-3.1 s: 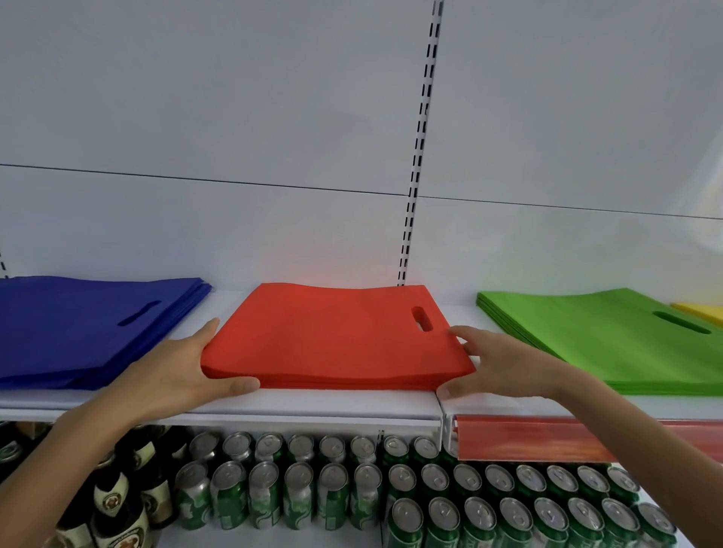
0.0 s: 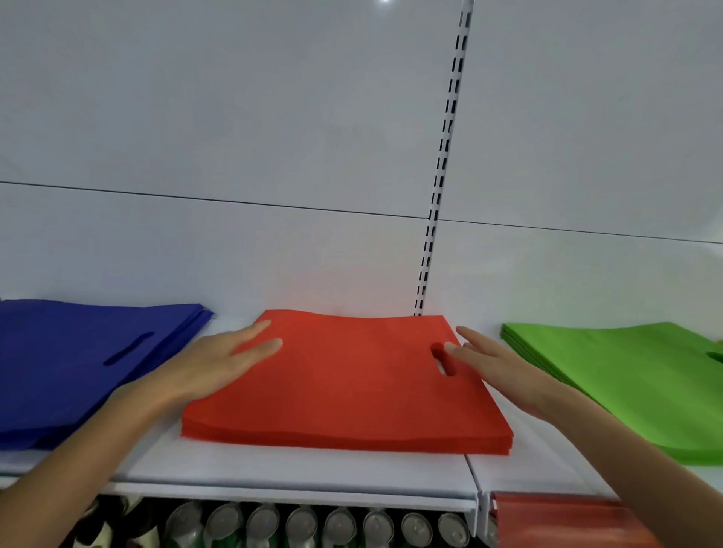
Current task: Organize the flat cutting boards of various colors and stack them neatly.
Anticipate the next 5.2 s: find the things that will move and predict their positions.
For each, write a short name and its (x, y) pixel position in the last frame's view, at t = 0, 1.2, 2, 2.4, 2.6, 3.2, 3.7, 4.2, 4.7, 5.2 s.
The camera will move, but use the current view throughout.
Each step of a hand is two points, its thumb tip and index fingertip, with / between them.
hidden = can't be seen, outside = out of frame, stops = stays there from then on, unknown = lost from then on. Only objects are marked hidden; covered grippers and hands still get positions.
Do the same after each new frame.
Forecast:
stack of blue flat bags: (73, 364) (73, 364) (66, 358) (56, 361) (59, 359) (68, 359) (70, 360) (76, 356) (62, 356) (62, 356)
stack of red flat bags: (350, 379) (241, 374) stops
left hand: (291, 335)/(280, 314) outside outside outside outside outside outside outside outside outside
right hand: (449, 344)/(440, 344) outside/(97, 338) outside/(116, 353) (21, 446)/(108, 355) (48, 433)/(122, 352) (25, 414)/(107, 357) (27, 425)/(116, 357) (37, 427)/(126, 343) outside/(123, 345) (46, 377)/(98, 358)

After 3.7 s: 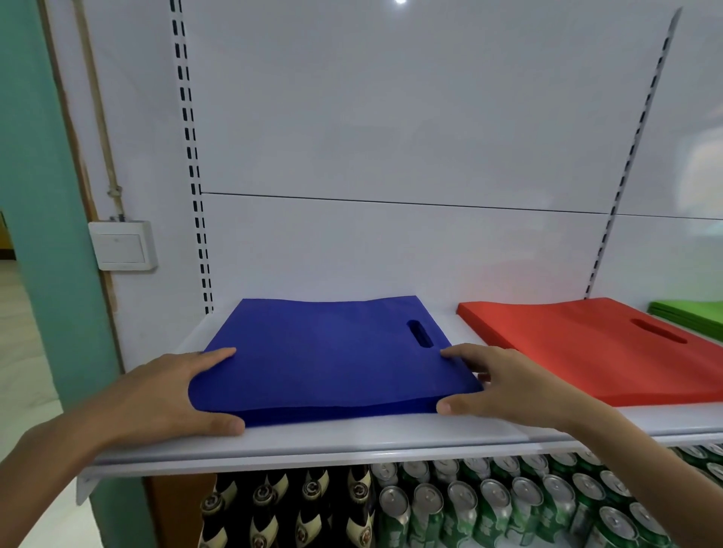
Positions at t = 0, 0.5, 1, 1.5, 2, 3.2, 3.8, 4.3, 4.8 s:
left hand: (242, 431)/(247, 339) (240, 431)/(237, 337) (225, 387)/(224, 322) (227, 380)/(223, 325) (228, 400)/(215, 333) (270, 338)/(239, 310) (240, 317)/(239, 320) (213, 427)/(222, 326) (199, 431)/(226, 336)
right hand: (433, 405)/(433, 347) (434, 407)/(437, 334) (424, 380)/(440, 336) (429, 365)/(436, 347) (438, 388)/(443, 359) (407, 332)/(416, 311) (409, 325)/(419, 316) (411, 379)/(413, 331) (436, 412)/(426, 340)

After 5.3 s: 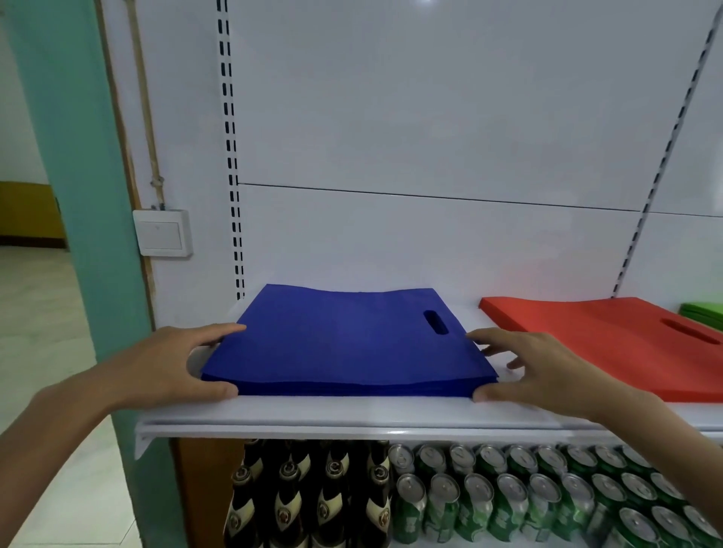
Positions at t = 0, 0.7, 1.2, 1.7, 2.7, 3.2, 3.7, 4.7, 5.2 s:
stack of blue flat bags: (350, 339) (350, 339) (351, 337) (351, 336) (355, 339) (353, 342) (332, 335) stops
stack of red flat bags: (616, 345) (616, 345) (616, 345) (616, 345) (616, 345) (616, 345) (616, 345) (576, 340) (580, 343)
left hand: (230, 389)/(251, 322) (259, 390)/(253, 311) (280, 341)/(262, 292) (276, 336)/(268, 292) (320, 370)/(308, 299) (351, 401)/(351, 323) (490, 415)/(477, 329) (631, 394)/(599, 346) (710, 406)/(560, 335)
right hand: (469, 398)/(454, 332) (460, 390)/(459, 321) (440, 332)/(442, 311) (440, 327)/(451, 307) (396, 355)/(409, 295) (406, 396)/(394, 315) (570, 408)/(537, 326) outside outside

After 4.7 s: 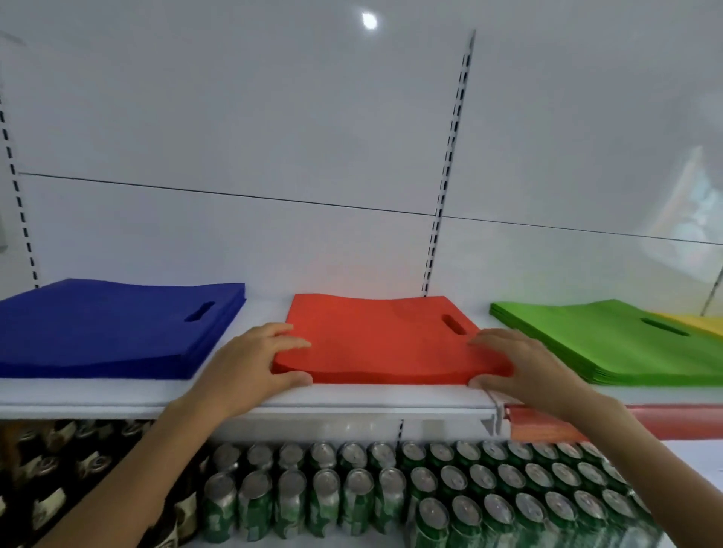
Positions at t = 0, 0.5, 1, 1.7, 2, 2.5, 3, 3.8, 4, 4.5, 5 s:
stack of green flat bags: (610, 340) (610, 340) (610, 340) (610, 340) (601, 346) (591, 347) (580, 345) (528, 341) stops
stack of yellow flat bags: (697, 323) (697, 323) (697, 323) (697, 323) (697, 323) (697, 323) (697, 323) (697, 323) (697, 323) outside outside
left hand: (320, 376)/(322, 334) (338, 381)/(306, 326) (351, 356)/(322, 302) (702, 385)/(602, 325) (641, 385)/(605, 353) (640, 389)/(618, 354) (628, 383)/(583, 339) outside outside outside outside
right hand: (462, 385)/(458, 334) (481, 385)/(492, 339) (492, 371)/(505, 324) outside outside outside outside outside outside outside outside

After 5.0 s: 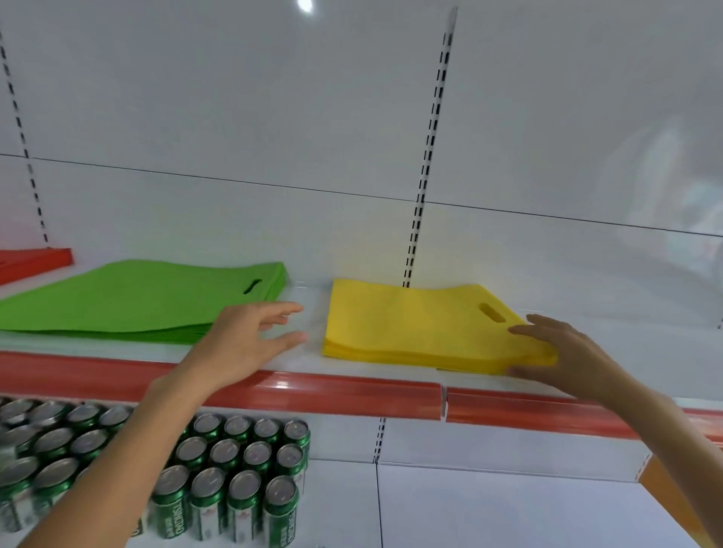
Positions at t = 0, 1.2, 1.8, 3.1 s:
stack of green flat bags: (152, 299) (208, 306) (202, 303) (211, 300)
stack of yellow flat bags: (424, 327) (331, 317) stops
left hand: (308, 338)/(307, 302) (18, 328)/(31, 284) (2, 329)/(12, 307) (13, 323)/(23, 293)
right hand: (494, 375)/(501, 330) (181, 329)/(226, 299) (199, 329)/(228, 306) (202, 339)/(231, 309)

